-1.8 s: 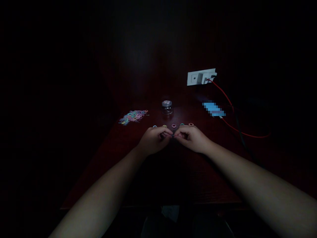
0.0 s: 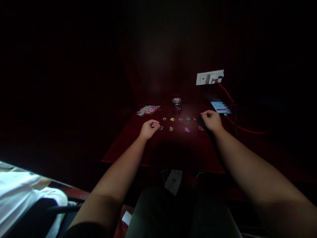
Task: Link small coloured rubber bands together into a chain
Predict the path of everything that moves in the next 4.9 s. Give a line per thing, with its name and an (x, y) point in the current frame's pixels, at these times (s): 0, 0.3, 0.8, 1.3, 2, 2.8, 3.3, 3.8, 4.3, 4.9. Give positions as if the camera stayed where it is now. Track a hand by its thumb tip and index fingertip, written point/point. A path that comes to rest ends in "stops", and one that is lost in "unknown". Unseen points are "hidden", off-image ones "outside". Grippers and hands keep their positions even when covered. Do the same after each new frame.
right hand: (201, 114)/(202, 117) (202, 113)/(202, 116) (203, 114)/(202, 117) (199, 114)/(199, 116) (168, 124)/(167, 125) (169, 124)/(168, 127) (171, 122)/(172, 126) (172, 121)/(173, 125) (171, 121)/(173, 125) (174, 119)/(175, 123)

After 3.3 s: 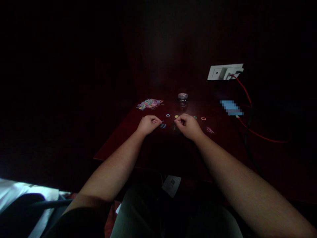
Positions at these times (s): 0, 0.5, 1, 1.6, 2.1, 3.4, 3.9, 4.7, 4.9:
small linked blue rubber bands: hidden hidden hidden hidden hidden (156, 108) (182, 114) (184, 117) (183, 117)
left hand: (162, 122)/(161, 123) (162, 125)/(161, 126) (167, 127)/(164, 123) (163, 119)/(161, 122) (153, 120)/(151, 116) (160, 111)/(161, 109) (180, 112)/(181, 111) (182, 119)/(182, 117) (181, 118)/(181, 117)
right hand: (176, 121)/(176, 125) (177, 120)/(178, 124) (176, 120)/(178, 124) (180, 117)/(181, 122) (181, 117)/(183, 123) (179, 118)/(181, 124) (183, 117)/(183, 109) (187, 118)/(185, 120) (186, 119)/(185, 120)

